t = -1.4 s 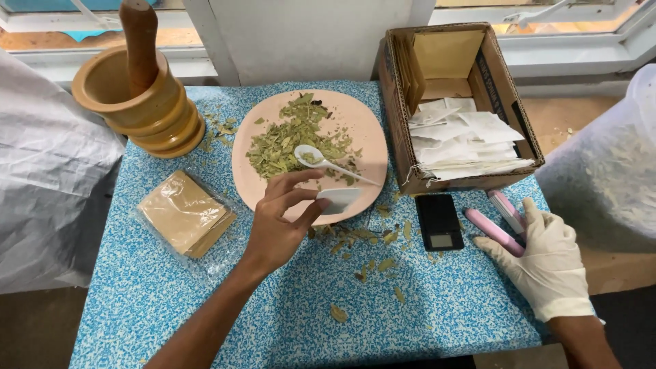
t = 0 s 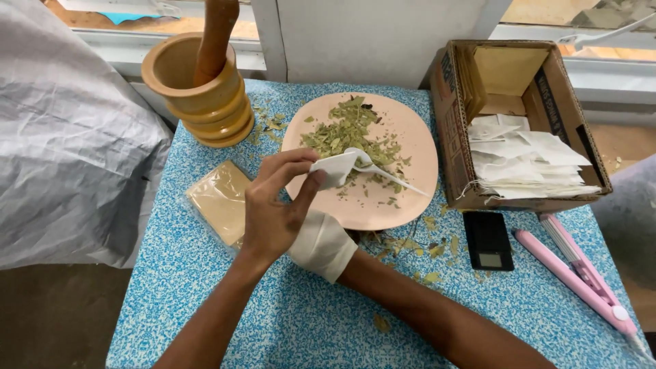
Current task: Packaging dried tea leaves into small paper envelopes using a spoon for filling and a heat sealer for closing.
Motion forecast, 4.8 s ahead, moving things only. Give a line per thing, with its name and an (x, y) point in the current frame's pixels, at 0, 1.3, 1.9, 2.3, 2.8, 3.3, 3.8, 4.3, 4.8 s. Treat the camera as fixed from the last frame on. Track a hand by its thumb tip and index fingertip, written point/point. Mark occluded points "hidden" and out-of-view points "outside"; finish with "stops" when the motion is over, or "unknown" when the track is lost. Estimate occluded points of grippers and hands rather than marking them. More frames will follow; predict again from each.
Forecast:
white filled tea bag: (333, 170) (311, 159) (317, 163) (365, 195) (378, 217) (372, 223) (357, 199) (376, 173) (375, 189)
brown paper envelope: hidden hidden (380, 208) (442, 257) (430, 275) (428, 282) (401, 252) (384, 213) (374, 232)
left hand: (322, 171)/(318, 170) (300, 162)/(298, 159) (308, 170)/(307, 167) (351, 200)/(350, 198) (369, 225)/(367, 199) (380, 236)/(378, 233) (364, 216)/(358, 205) (381, 187)/(377, 184) (377, 202)/(374, 201)
right hand: (265, 218)/(267, 221) (286, 220)/(292, 249) (424, 195)/(405, 184) (414, 197)/(406, 186) (399, 219)/(393, 211) (388, 229)/(385, 223) (376, 183)/(375, 184) (397, 186)/(394, 179) (391, 200)/(387, 193)

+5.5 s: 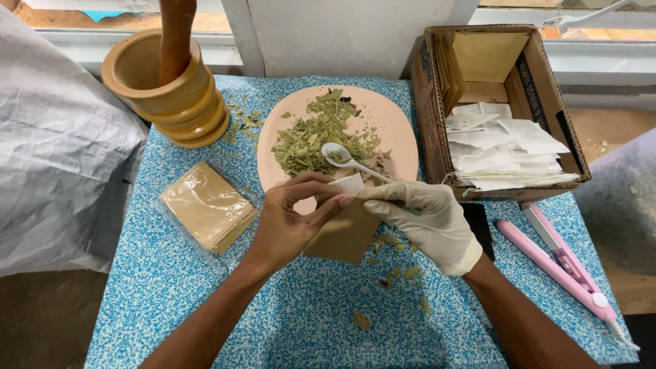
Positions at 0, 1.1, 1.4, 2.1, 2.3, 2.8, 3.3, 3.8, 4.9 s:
white filled tea bag: (345, 187) (347, 189) (351, 187) (351, 191) (350, 191) (350, 193) (354, 197) (311, 170) hidden
brown paper envelope: (345, 230) (346, 226) (345, 226) (343, 228) (343, 228) (342, 229) (348, 231) (359, 161) (351, 155)
left hand: (349, 200)/(349, 197) (350, 204)/(348, 201) (349, 202)/(349, 200) (350, 206)/(350, 199) (349, 206)/(350, 200) (353, 207)/(353, 203) (353, 211)/(351, 209) (321, 178)/(313, 181) (349, 197)/(348, 204)
right hand: (365, 202)/(360, 193) (364, 209)/(358, 198) (365, 209)/(359, 199) (359, 211)/(354, 203) (367, 206)/(359, 203) (370, 210)/(362, 204) (363, 230)/(358, 211) (399, 177)/(397, 192) (355, 195)/(365, 192)

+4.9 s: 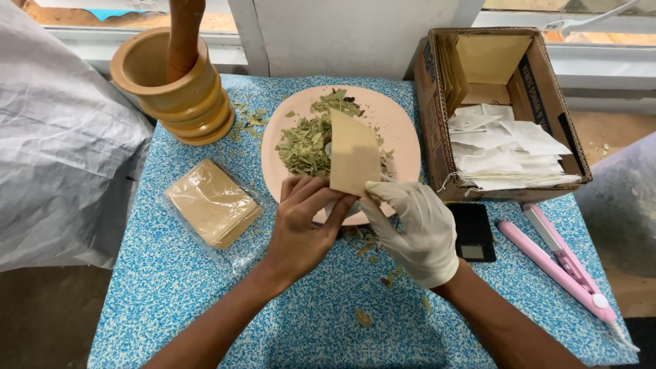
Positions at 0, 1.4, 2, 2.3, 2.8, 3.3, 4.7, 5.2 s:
white filled tea bag: hidden (299, 149) hidden hidden hidden hidden (323, 152) (324, 159)
brown paper envelope: (355, 154) (369, 157) (363, 180) (362, 182) (364, 184) (363, 186) (360, 177) (364, 186)
left hand: (352, 196)/(351, 203) (308, 162)/(309, 168) (313, 166)/(320, 176) (313, 168)/(320, 178) (312, 166)/(318, 179) (313, 171)/(316, 184) (309, 165)/(315, 174) (319, 169)/(319, 173)
right hand: (358, 193)/(368, 190) (396, 172)/(399, 152) (395, 189)/(395, 173) (392, 191)/(391, 177) (385, 199)/(387, 178) (388, 199)/(387, 176) (419, 164)/(390, 185) (426, 152)/(394, 185)

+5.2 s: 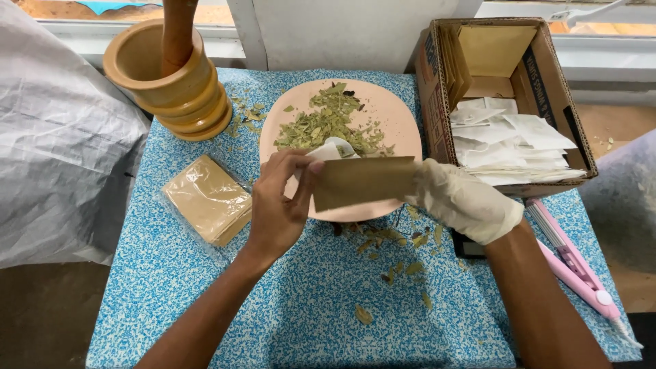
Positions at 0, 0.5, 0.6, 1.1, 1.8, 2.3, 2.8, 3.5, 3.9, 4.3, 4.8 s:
white filled tea bag: (322, 155) (321, 190) (321, 196) (317, 187) (313, 151) (316, 149) (338, 166) (369, 190) (408, 143) (376, 166) (373, 174)
brown paper envelope: (363, 182) (371, 161) (371, 159) (370, 162) (357, 181) (354, 212) (345, 214) (342, 220) (330, 192) stops
left hand: (317, 165)/(317, 169) (324, 169)/(319, 170) (322, 168)/(320, 170) (320, 166)/(319, 168) (318, 162)/(312, 166) (320, 166)/(318, 164) (378, 262)/(362, 179) (368, 255)/(369, 199) (368, 223)/(341, 164) (364, 214)/(331, 156) (366, 216)/(330, 155)
right hand: (427, 147)/(394, 181) (444, 142)/(383, 147) (451, 141)/(386, 144) (440, 142)/(375, 147) (437, 157)/(369, 170) (414, 198)/(378, 195) (383, 206)/(334, 201) (363, 197)/(357, 174) (407, 161)/(418, 149) (378, 183)/(381, 171) (371, 194)/(371, 174)

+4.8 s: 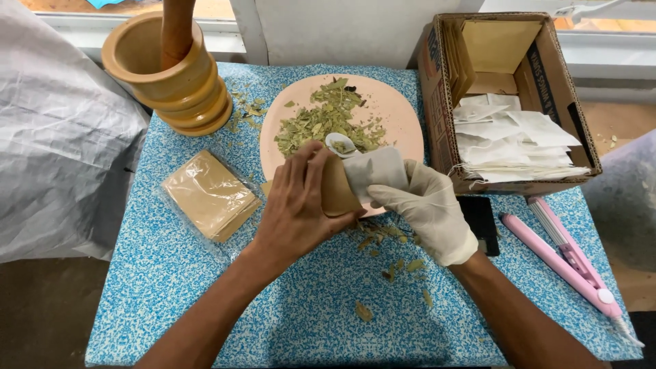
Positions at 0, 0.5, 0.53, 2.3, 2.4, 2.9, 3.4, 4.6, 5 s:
white filled tea bag: (373, 173) (370, 193) (370, 194) hidden hidden hidden hidden hidden hidden
brown paper envelope: (328, 188) (328, 197) (328, 196) (348, 231) (349, 231) (350, 228) (349, 224) (350, 225) (344, 214)
left hand: (365, 216)/(330, 154) (361, 241)/(344, 165) (360, 243)/(345, 166) (370, 270)/(372, 201) (372, 268)/(372, 202) (374, 268)/(373, 206) (375, 263)/(373, 196) (373, 264)/(377, 198) (373, 260)/(365, 184)
right hand: (371, 193)/(371, 173) (394, 207)/(395, 155) (394, 220)/(390, 169) (370, 261)/(369, 249) (378, 247)/(366, 246) (386, 233)/(380, 243) (386, 221)/(381, 204) (389, 246)/(363, 228) (392, 236)/(367, 220)

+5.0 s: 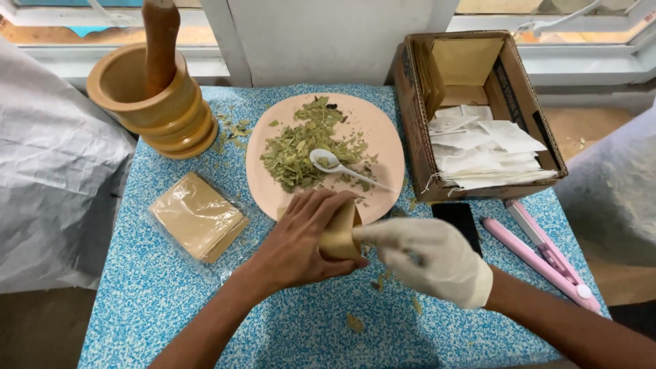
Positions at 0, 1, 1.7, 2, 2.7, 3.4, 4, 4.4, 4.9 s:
brown paper envelope: (334, 228) (347, 220) (349, 222) (354, 224) (348, 220) (353, 221) stops
pink heat sealer: (539, 255) (539, 255) (539, 255) (539, 255) (539, 255) (538, 254) (488, 227) (414, 203) (404, 208)
left hand: (364, 271)/(353, 198) (338, 201)/(332, 197) (337, 198)/(328, 199) (350, 202)/(343, 213) (338, 197)/(339, 198) (343, 205)/(343, 200) (334, 199)/(338, 199) (339, 201)/(346, 199) (342, 204)/(349, 200)
right hand: (381, 247)/(356, 232) (334, 240)/(340, 220) (337, 231)/(340, 222) (346, 223)/(348, 214) (428, 227)/(423, 212) (521, 257)/(543, 235) (463, 242)/(467, 189) (395, 214)/(392, 167) (386, 226)/(391, 185)

